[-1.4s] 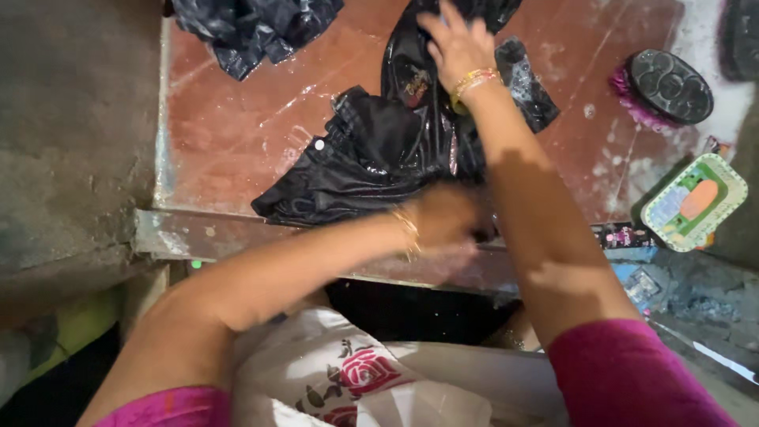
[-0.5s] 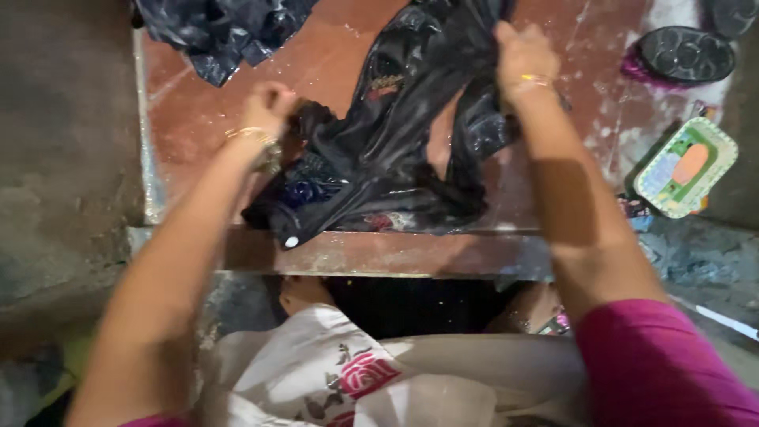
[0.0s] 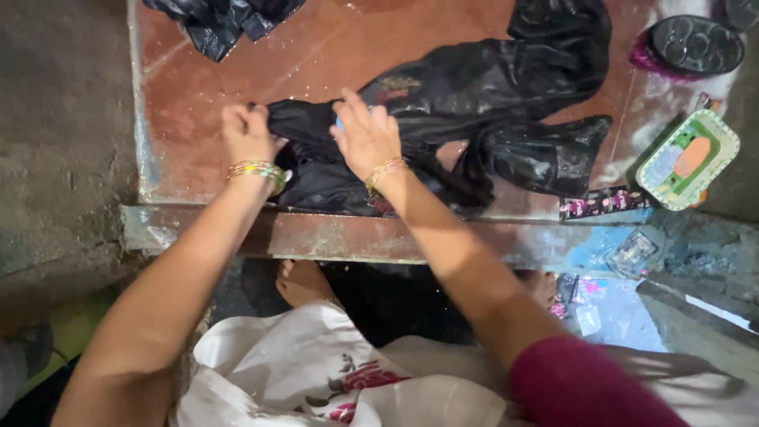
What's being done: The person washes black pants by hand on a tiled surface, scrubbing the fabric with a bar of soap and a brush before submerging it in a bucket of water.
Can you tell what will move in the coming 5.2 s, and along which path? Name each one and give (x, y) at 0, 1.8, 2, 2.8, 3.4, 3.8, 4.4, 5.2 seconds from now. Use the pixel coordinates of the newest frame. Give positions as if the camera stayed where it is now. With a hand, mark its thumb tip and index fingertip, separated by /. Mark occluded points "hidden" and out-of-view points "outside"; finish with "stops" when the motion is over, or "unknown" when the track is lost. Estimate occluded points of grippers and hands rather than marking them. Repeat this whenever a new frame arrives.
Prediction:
black pants: (445, 113) (350, 104) (361, 100) (394, 104) (395, 117) (399, 117) (390, 107) (398, 92)
blue soap bar: (346, 120) (472, 76) hidden hidden hidden (517, 61) (401, 138) (401, 138)
left hand: (264, 106)/(256, 115) (158, 68)/(154, 60) (117, 86)/(119, 75) (214, 98)/(183, 88) (313, 178)/(294, 166) (317, 180)/(297, 159) (311, 163)/(291, 141) (337, 184)/(294, 130)
right hand: (358, 116)/(374, 106) (458, 68)/(465, 64) (528, 56)/(540, 25) (644, 54)/(663, 42) (521, 40)/(553, 11) (492, 82)/(514, 49) (427, 134)/(432, 93) (527, 94)/(559, 81)

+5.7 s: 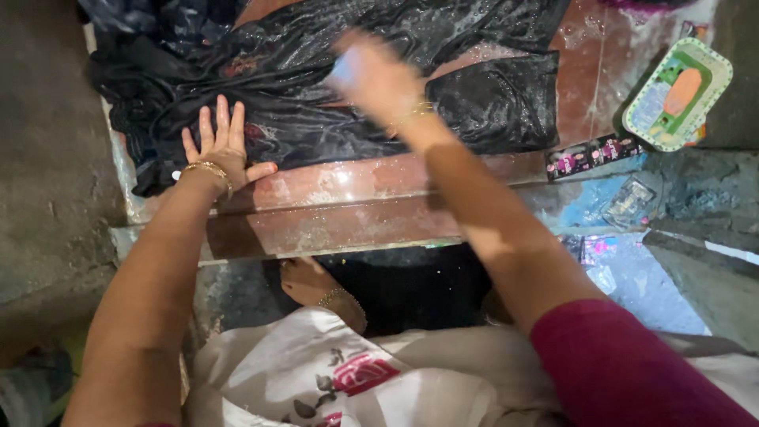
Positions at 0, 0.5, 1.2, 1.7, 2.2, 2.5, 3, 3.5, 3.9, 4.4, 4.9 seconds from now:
black pants: (320, 89) (347, 78) (355, 66) (356, 73) (379, 68) (396, 53) (396, 64) (413, 44) (406, 52) (424, 46) (414, 40)
blue soap bar: (346, 70) (552, 26) outside (536, 2) (411, 81) (352, 119) (280, 136) (322, 120) (353, 109) (388, 96) (396, 88)
left hand: (275, 173)/(237, 102) (291, 176)/(258, 107) (289, 161)/(251, 102) (266, 128)/(248, 100) (339, 185)/(351, 155) (274, 167)/(214, 136) (309, 196)/(268, 138) (294, 157)/(288, 153) (273, 161)/(280, 160) (303, 171)/(295, 158) (293, 167)/(295, 172)
right hand: (345, 91)/(353, 54) (509, 28)/(535, 13) (521, 4)/outside (496, 34)/outside outside (351, 139)/(354, 112) (279, 160)/(264, 138) (526, 23)/outside (307, 117)/(314, 81) (297, 151)/(291, 97) (401, 101)/(394, 55)

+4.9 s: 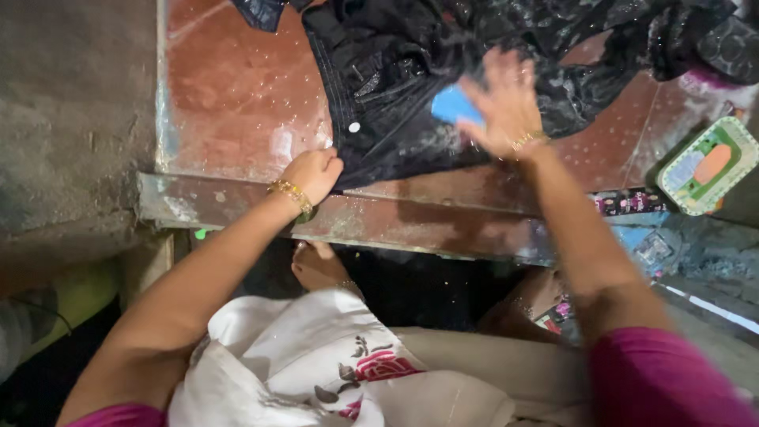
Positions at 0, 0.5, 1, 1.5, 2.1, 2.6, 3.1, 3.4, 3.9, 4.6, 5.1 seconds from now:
black pants: (486, 65) (503, 73) (472, 83) (495, 89) (484, 90) (477, 88) (484, 90) (502, 98) (497, 88) (483, 81) (504, 80)
blue soap bar: (457, 107) (419, 128) (500, 87) (573, 51) (345, 101) (345, 103) (434, 68) (434, 68) (459, 44) (453, 78) (486, 87)
left hand: (336, 160)/(334, 164) (295, 160)/(293, 167) (278, 104)/(250, 118) (307, 135)/(302, 126) (304, 146)/(304, 151) (308, 142)/(309, 143) (309, 147)/(308, 145) (293, 138)/(298, 137) (320, 155)/(306, 124) (318, 186)/(337, 181) (318, 168)/(327, 134)
right hand: (458, 120)/(463, 75) (402, 134)/(404, 90) (464, 27)/outside (570, 51)/(605, 29) (320, 106)/(333, 76) (329, 123)/(372, 78) (369, 75)/(366, 53) (364, 81)/(362, 42) (441, 54)/(482, 11) (383, 87)/(385, 77) (430, 68)/(457, 26)

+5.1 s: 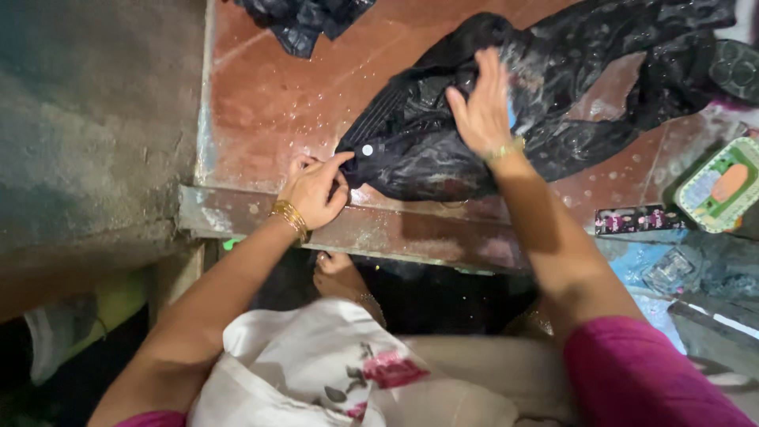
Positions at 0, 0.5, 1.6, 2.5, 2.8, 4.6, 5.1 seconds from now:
black pants: (528, 107) (525, 104) (522, 105) (510, 119) (486, 107) (484, 103) (502, 90)
blue soap bar: (509, 111) (442, 79) (438, 57) (588, 71) (652, 76) hidden outside
black scrub brush with pink bristles: (734, 71) (734, 71) (734, 71) (734, 71) (734, 71) (686, 94) outside
left hand: (342, 188)/(352, 156) (338, 180)/(339, 161) (333, 184)/(326, 174) (307, 152)/(283, 164) (280, 137)/(264, 123) (390, 149)/(382, 99) (334, 148)/(297, 108)
right hand: (453, 93)/(481, 53) (435, 101)/(425, 83) (423, 69)/(432, 45) (443, 131)/(435, 97) (579, 84)/(595, 62) (671, 103)/(722, 69) (726, 102)/outside

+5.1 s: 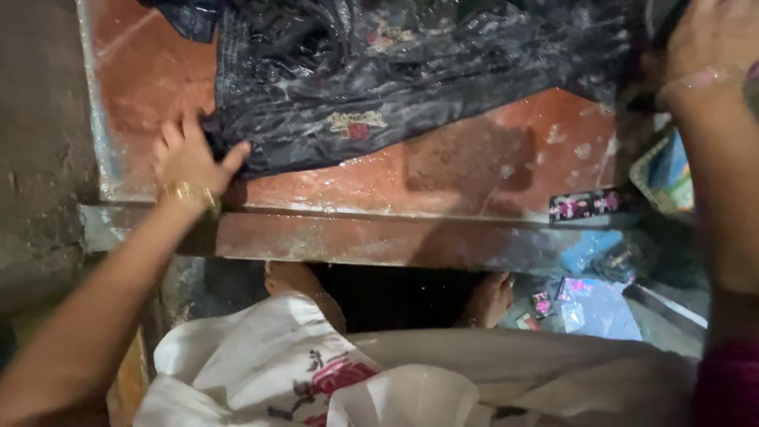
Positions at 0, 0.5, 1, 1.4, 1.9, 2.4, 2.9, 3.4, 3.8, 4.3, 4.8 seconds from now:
black pants: (409, 71) (412, 52) (409, 50) (392, 64) (399, 89) (382, 55) (384, 87) (373, 92) (361, 98) (361, 93) (417, 82)
black scrub brush with pink bristles: (666, 30) (486, 13) (230, 132) (381, 103) (545, 71) (658, 45) (277, 120) (526, 51) (579, 44) outside (573, 25)
left hand: (247, 149)/(198, 110) (219, 102)/(189, 76) (230, 150)/(217, 161) (238, 164)/(218, 169) (201, 166)/(181, 170) (151, 103)/(160, 81) (235, 164)/(212, 158) (204, 149)/(187, 151) (175, 142)/(189, 159) (249, 225)/(228, 218) (273, 38)/(281, 51)
right hand: (631, 65)/(688, 4) (500, 12)/outside (285, 149)/(292, 113) (515, 54)/(544, 29) (543, 56)/(567, 26) (654, 18)/(655, 15) (309, 152)/(298, 119) (492, 71)/(515, 31) (532, 42)/(551, 2) (445, 24)/outside (543, 29)/outside

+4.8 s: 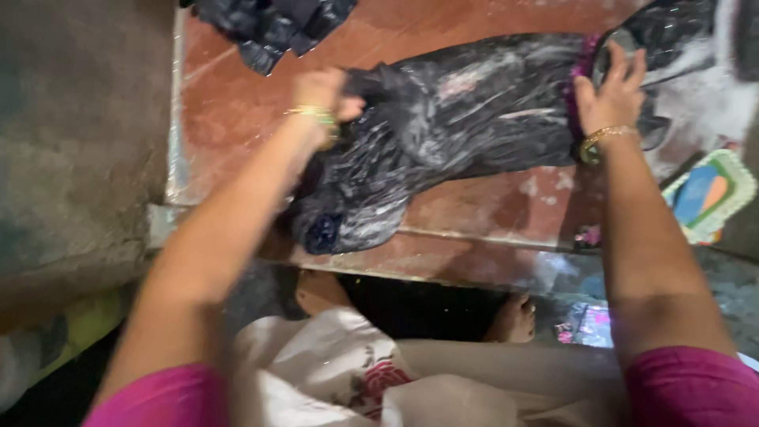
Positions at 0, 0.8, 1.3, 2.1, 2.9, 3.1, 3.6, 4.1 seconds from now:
black pants: (457, 119) (444, 144) (444, 143) (445, 127) (404, 131) (408, 125) (417, 118) (432, 105)
black scrub brush with pink bristles: (605, 77) (577, 80) (650, 81) (316, 160) (590, 84) (643, 75) (623, 109) (665, 65)
left hand: (329, 70)/(334, 82) (298, 176)/(297, 185) (215, 143)/(227, 140) (247, 176)/(217, 152) (184, 115)/(216, 115) (186, 33)/(227, 23) (185, 159)/(206, 157) (275, 170)/(265, 172)
right hand: (578, 80)/(617, 40) (519, 99)/(544, 68) (605, 78)/(629, 63) (351, 172)/(348, 141) (579, 67)/(633, 52) (619, 63)/(661, 40) (618, 95)/(622, 79) (668, 83)/(728, 46)

